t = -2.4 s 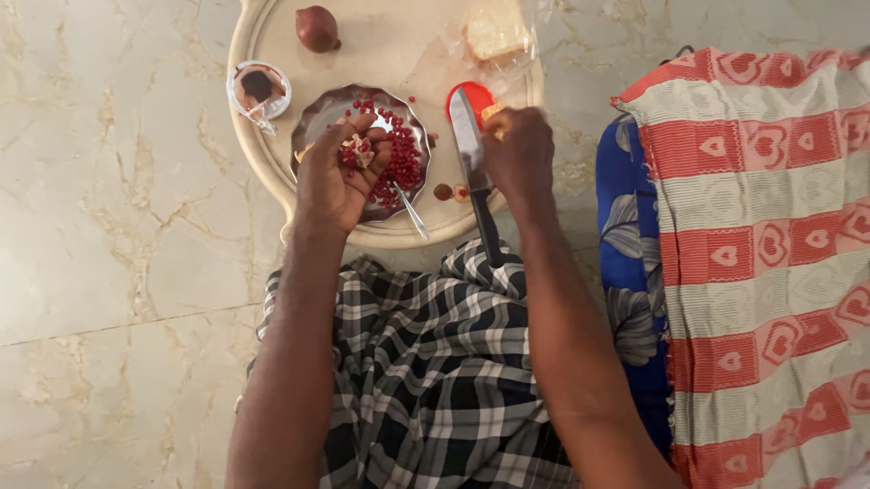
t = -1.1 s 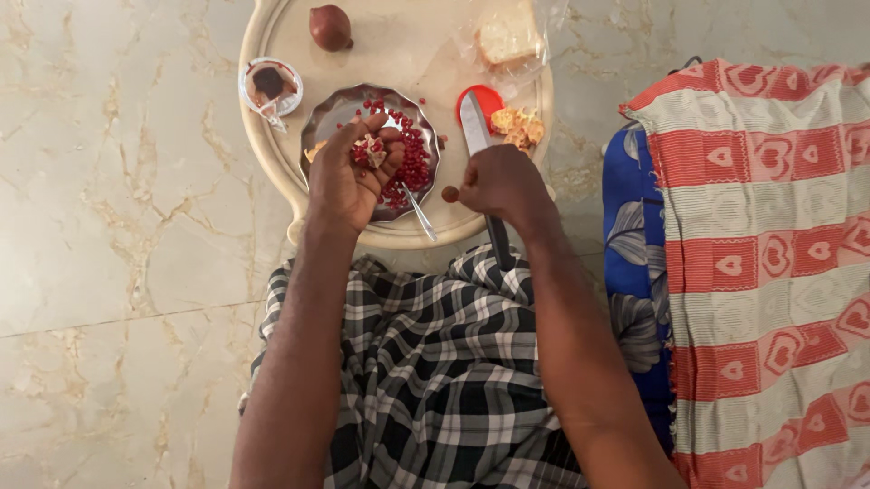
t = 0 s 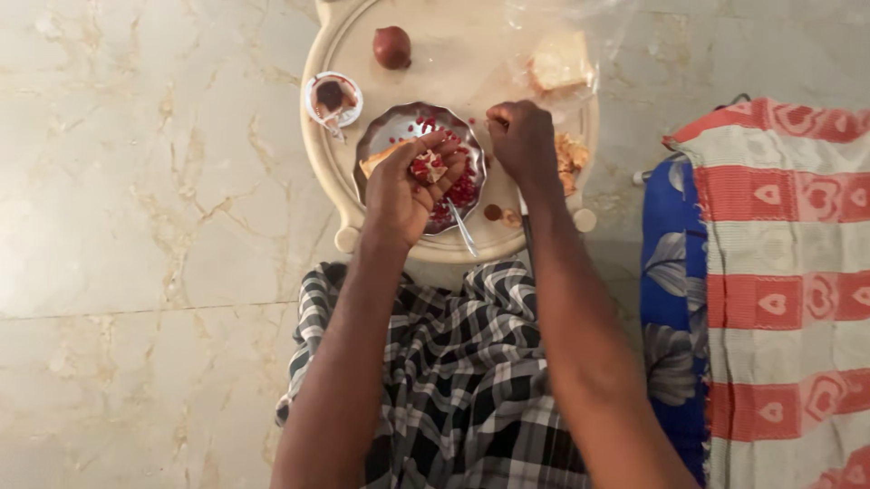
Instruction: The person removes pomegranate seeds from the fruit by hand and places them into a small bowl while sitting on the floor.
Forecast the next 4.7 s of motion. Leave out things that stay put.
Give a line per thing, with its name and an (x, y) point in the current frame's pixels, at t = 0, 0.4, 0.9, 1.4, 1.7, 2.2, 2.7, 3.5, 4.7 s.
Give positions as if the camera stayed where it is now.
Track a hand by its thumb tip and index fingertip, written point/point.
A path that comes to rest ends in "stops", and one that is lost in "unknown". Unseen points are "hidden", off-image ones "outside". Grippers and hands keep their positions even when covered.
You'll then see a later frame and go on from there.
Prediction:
pomegranate piece with red seeds: (428, 167) (427, 163) (424, 164) (435, 159) (442, 156) (469, 145) (462, 155) (469, 148) (453, 153)
left hand: (411, 143)/(439, 138) (409, 137)/(436, 132) (411, 143)/(432, 134) (420, 143)/(442, 130) (416, 135)/(448, 129) (403, 132)/(436, 121) (406, 134)/(419, 113) (455, 144)/(462, 135) (453, 155)/(453, 136)
right hand: (489, 119)/(490, 113) (474, 115)/(473, 108) (457, 169)/(457, 157) (471, 181)/(471, 158) (448, 171)/(455, 135) (468, 157)/(465, 135) (467, 172)/(462, 146) (470, 167)/(468, 135) (461, 165)/(459, 142)

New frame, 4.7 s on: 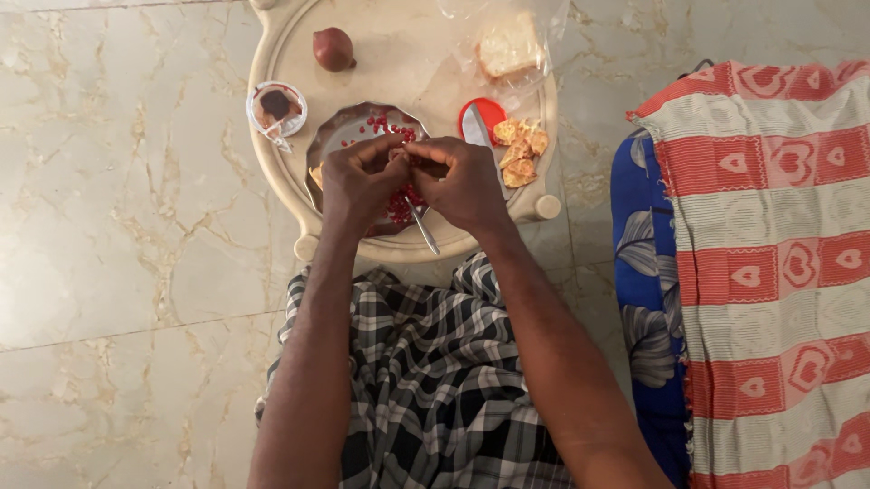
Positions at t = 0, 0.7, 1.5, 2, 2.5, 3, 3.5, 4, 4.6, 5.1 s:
left hand: (403, 156)/(403, 137) (397, 159)/(405, 146) (391, 151)/(396, 156) (404, 160)/(402, 152) (395, 156)/(393, 150) (400, 159)/(395, 146) (404, 165)/(400, 153) (391, 160)/(396, 152) stops

